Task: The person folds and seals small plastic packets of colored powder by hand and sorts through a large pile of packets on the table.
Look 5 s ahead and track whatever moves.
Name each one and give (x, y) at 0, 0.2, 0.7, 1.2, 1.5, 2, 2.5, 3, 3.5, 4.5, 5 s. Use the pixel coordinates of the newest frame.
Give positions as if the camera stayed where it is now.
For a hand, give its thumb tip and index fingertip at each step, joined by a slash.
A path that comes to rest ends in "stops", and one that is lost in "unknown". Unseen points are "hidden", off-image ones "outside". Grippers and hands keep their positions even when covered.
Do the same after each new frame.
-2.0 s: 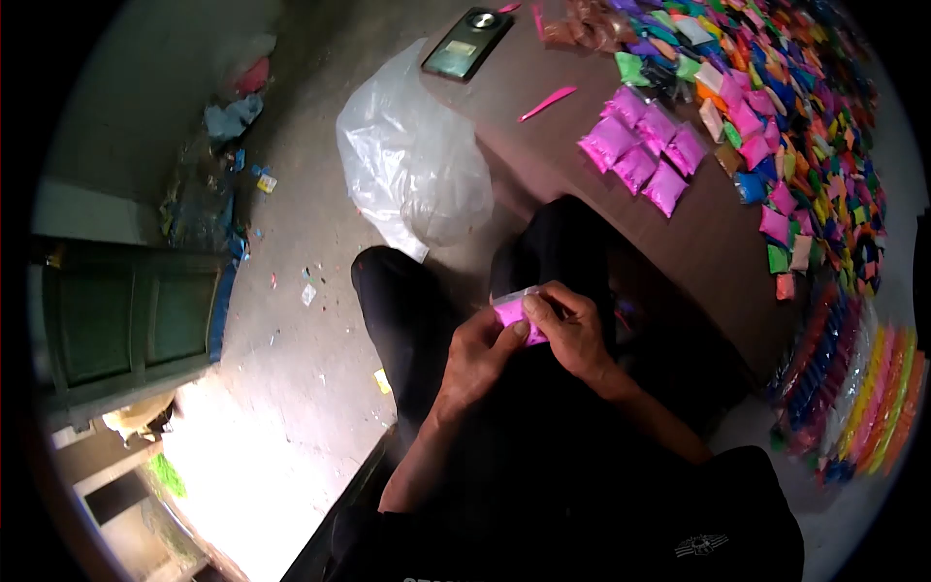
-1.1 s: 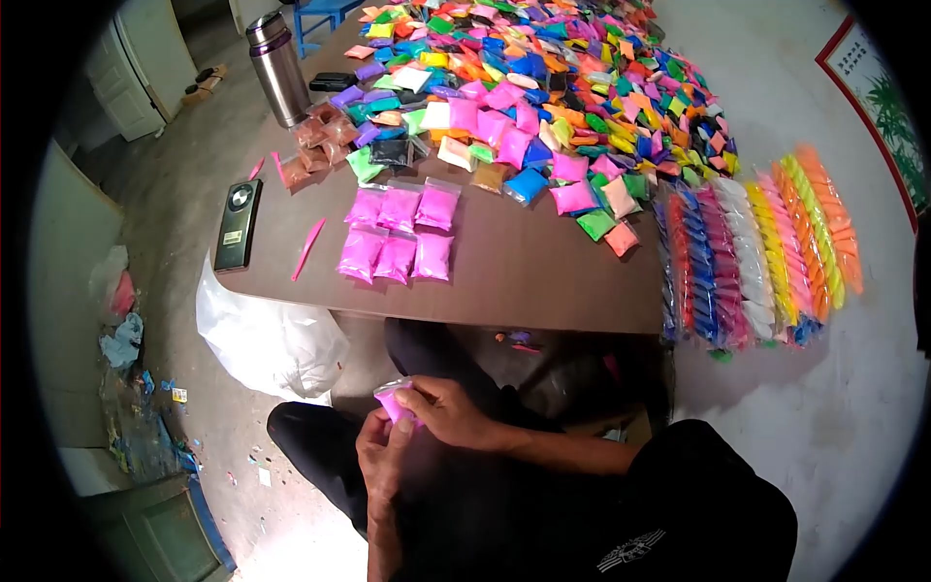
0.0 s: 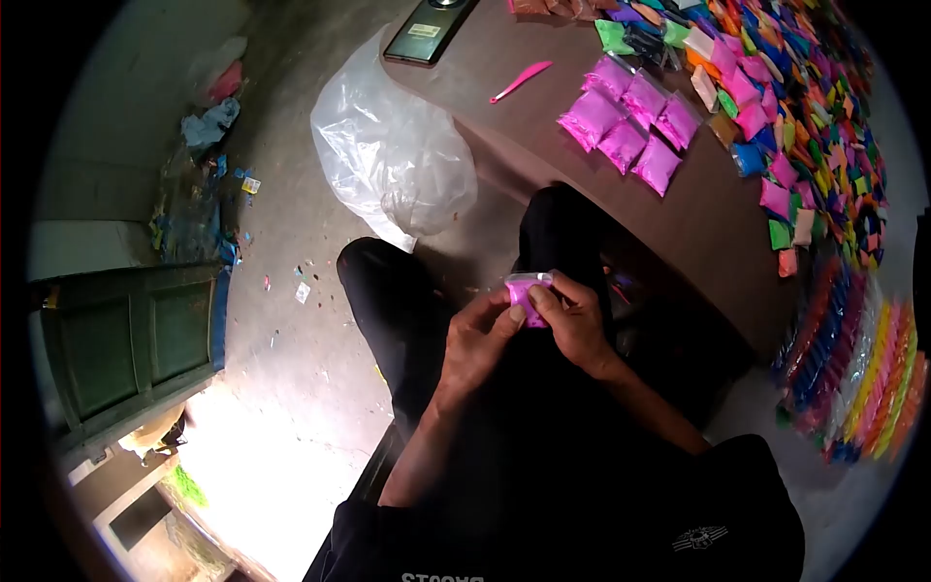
small pink packet: (528, 298) (517, 305) (514, 316) (517, 318) (518, 313) (522, 312) (521, 309) (523, 306) (525, 304) (518, 310) (524, 315)
left hand: (523, 307)/(523, 297) (513, 307)/(515, 299) (505, 307)/(507, 301) (503, 307)/(502, 300) (509, 307)/(508, 305) (517, 315)/(515, 310) (520, 320)/(517, 311) (525, 322)/(521, 310) (527, 324)/(521, 308) (517, 315)/(515, 310) (516, 306)/(513, 311)
right hand: (537, 290)/(528, 295) (525, 300)/(520, 303) (518, 310)/(510, 300) (521, 308)/(514, 296) (520, 304)/(511, 296) (526, 300)/(516, 294) (525, 300)/(518, 288) (528, 300)/(518, 286) (532, 298)/(522, 284) (526, 304)/(517, 291) (528, 303)/(521, 293)

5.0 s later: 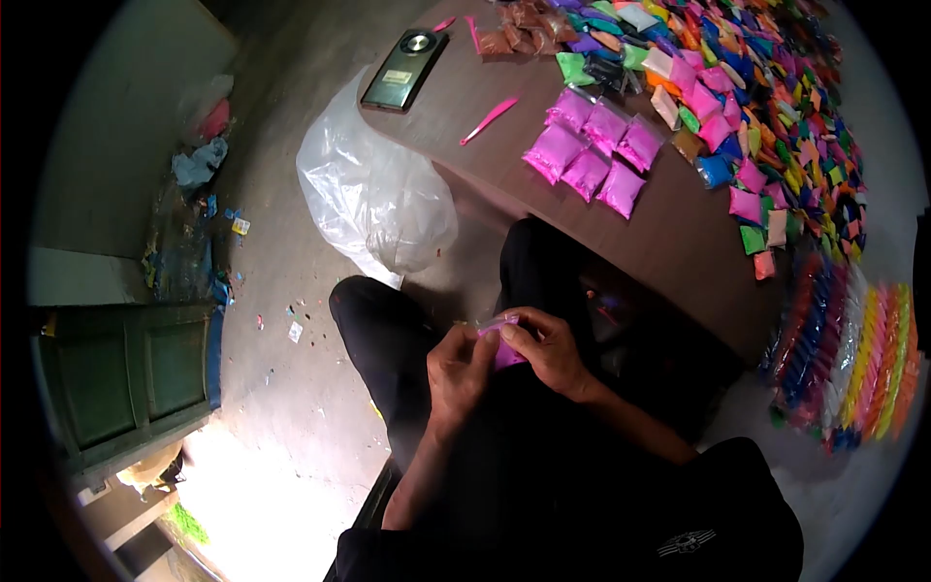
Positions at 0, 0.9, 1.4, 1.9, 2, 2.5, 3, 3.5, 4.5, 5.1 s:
small pink packet: (503, 342) (702, 261) (709, 258) (706, 273) stops
pink plastic knife tool: (490, 119) (489, 123) (466, 97) (674, 276) (674, 276) (668, 250) (690, 255) (671, 260) (671, 268) (663, 254)
left hand: (494, 334)/(492, 339) (490, 146)/(482, 134) (482, 102)/(476, 110) (677, 276)/(680, 268) (681, 278)/(681, 272) (680, 252)/(676, 248) (700, 246)/(693, 244) (681, 256)/(676, 252) (678, 267)/(671, 264) (674, 258)/(665, 258)
right hand: (506, 331)/(499, 321) (715, 261)/(729, 244) (702, 286)/(718, 265) (699, 302)/(716, 282) (700, 304)/(717, 283) (709, 300)/(719, 281) (707, 298)/(717, 285) (706, 298)/(715, 282) (703, 295)/(713, 284) (695, 301)/(715, 274)

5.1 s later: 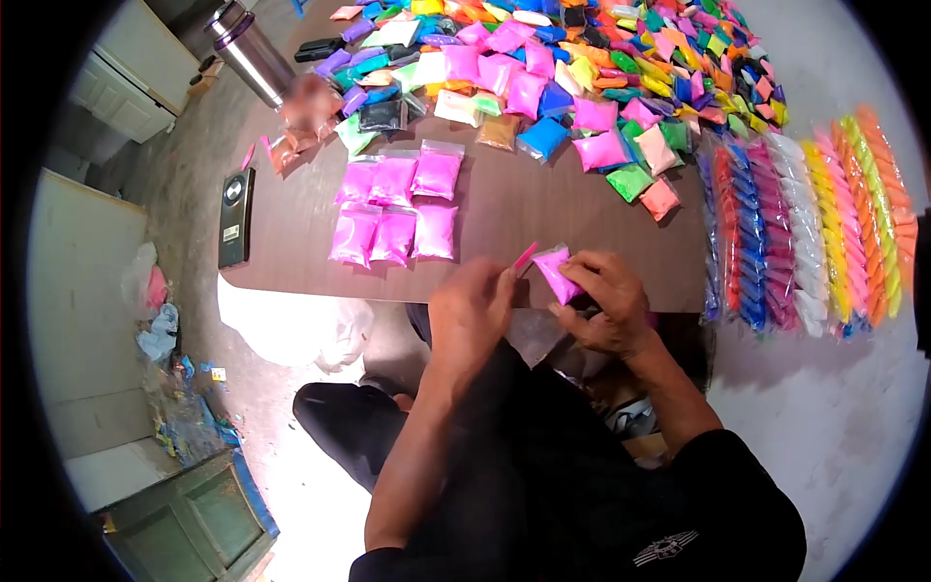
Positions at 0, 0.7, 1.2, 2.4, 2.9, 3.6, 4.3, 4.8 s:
small pink packet: (557, 274) (569, 263) (575, 262) (572, 265) stops
pink plastic knife tool: (521, 262) (564, 266) (580, 256) (566, 275) (558, 283) (540, 264) (532, 256) (552, 271)
left hand: (512, 275)/(504, 278) (553, 277)/(547, 275) (568, 262)/(557, 264) (552, 285)/(540, 289) (553, 291)/(541, 296) (526, 275)/(519, 278) (522, 269)/(513, 274) (540, 289)/(531, 295)
right hand: (563, 303)/(567, 267) (585, 273)/(591, 262) (588, 276)/(591, 265) (592, 269)/(590, 254) (588, 264)/(589, 251) (583, 260)/(583, 249) (586, 259)/(586, 250) (589, 260)/(590, 255)

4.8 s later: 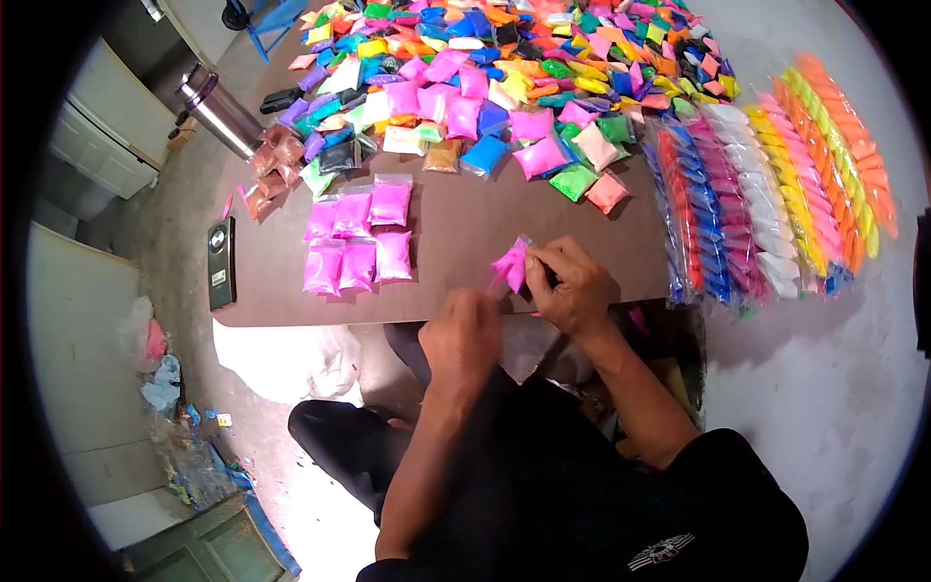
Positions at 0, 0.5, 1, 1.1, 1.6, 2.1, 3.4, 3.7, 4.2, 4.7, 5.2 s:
small pink packet: (512, 266) (516, 267) (513, 264) (512, 264) (517, 261) (538, 258) (537, 258) (537, 253) (537, 257) (532, 258) (520, 254)
pink plastic knife tool: (499, 276) (478, 281) (505, 263) (505, 258) (506, 252) hidden (543, 249) hidden hidden hidden (298, 239)
left hand: (490, 294)/(482, 301) (469, 297)/(458, 301) (491, 269)/(481, 273) (491, 267)/(479, 270) (493, 266)/(483, 272) (505, 266)/(494, 263) (529, 252)/(519, 256) (519, 230)/(505, 234) (516, 235)/(504, 240) (508, 246)/(499, 253) (293, 258)/(296, 260)
right hand: (534, 261)/(535, 256) (543, 263)/(543, 255) (534, 263)/(538, 254) (533, 264)/(539, 254) (533, 267)/(541, 256) (533, 277)/(554, 251) (560, 278)/(558, 273) (560, 276)/(558, 271) (559, 278)/(556, 270) (558, 279)/(555, 274) (528, 295)/(524, 255)

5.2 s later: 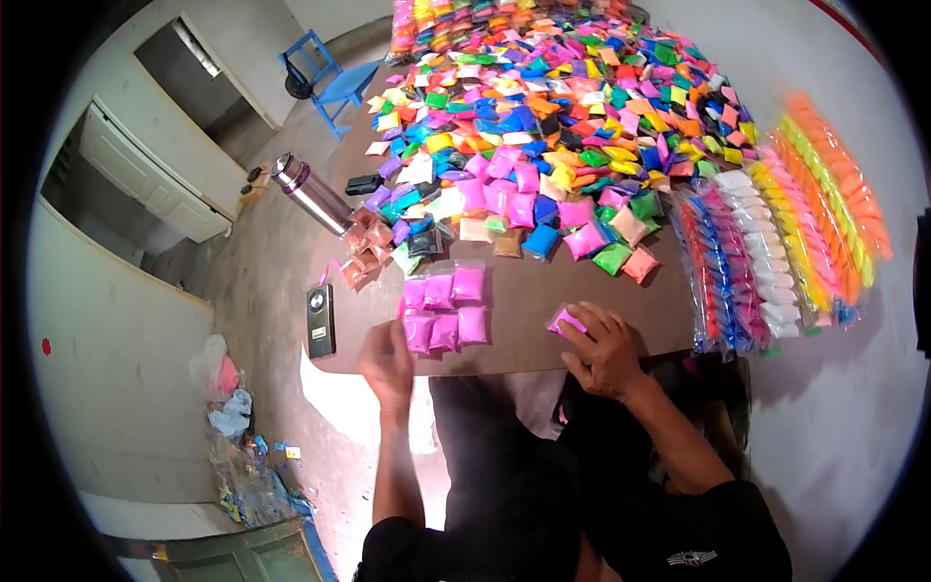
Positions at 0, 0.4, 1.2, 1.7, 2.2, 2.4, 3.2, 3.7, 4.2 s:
small pink packet: (566, 323) (556, 316) (558, 323) (552, 320) (553, 322) (551, 318) (552, 322) (527, 323) (439, 329)
pink plastic knife tool: (400, 311) (377, 306) (374, 306) stops
left hand: (397, 325)/(398, 327) (371, 315)/(371, 317) stops
right hand: (572, 353)/(568, 324) (548, 365)/(557, 321) (561, 365)/(564, 322) (553, 357)/(559, 315) (557, 362)/(559, 318) (555, 354)/(558, 312) (558, 358)/(559, 321) (545, 341)/(535, 322) (455, 344)/(444, 329)

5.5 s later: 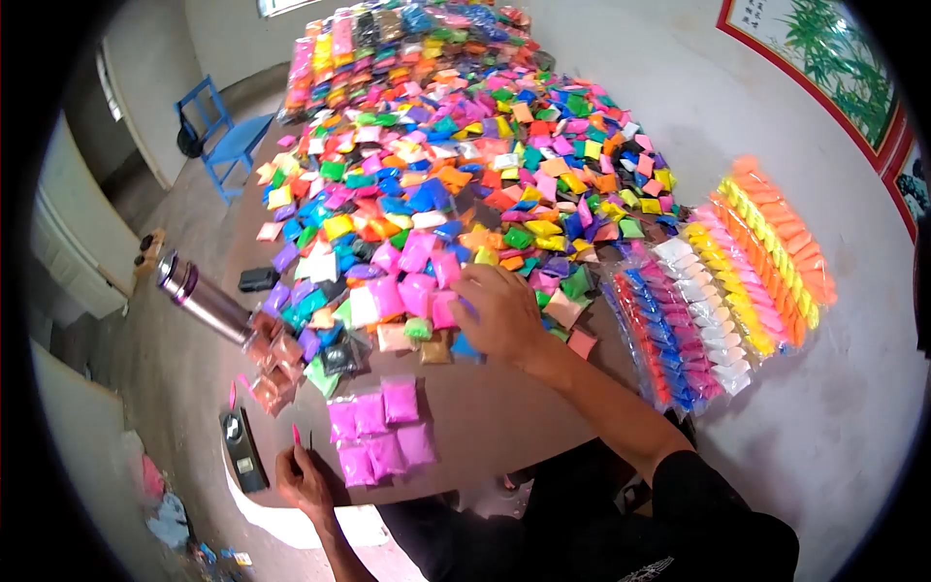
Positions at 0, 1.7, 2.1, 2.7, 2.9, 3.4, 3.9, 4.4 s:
pink plastic knife tool: (297, 438) hidden hidden (312, 444) (315, 448) (332, 485) stops
plump pink packet: hidden hidden hidden (516, 346) (525, 419) (515, 468) (513, 510) (505, 514)

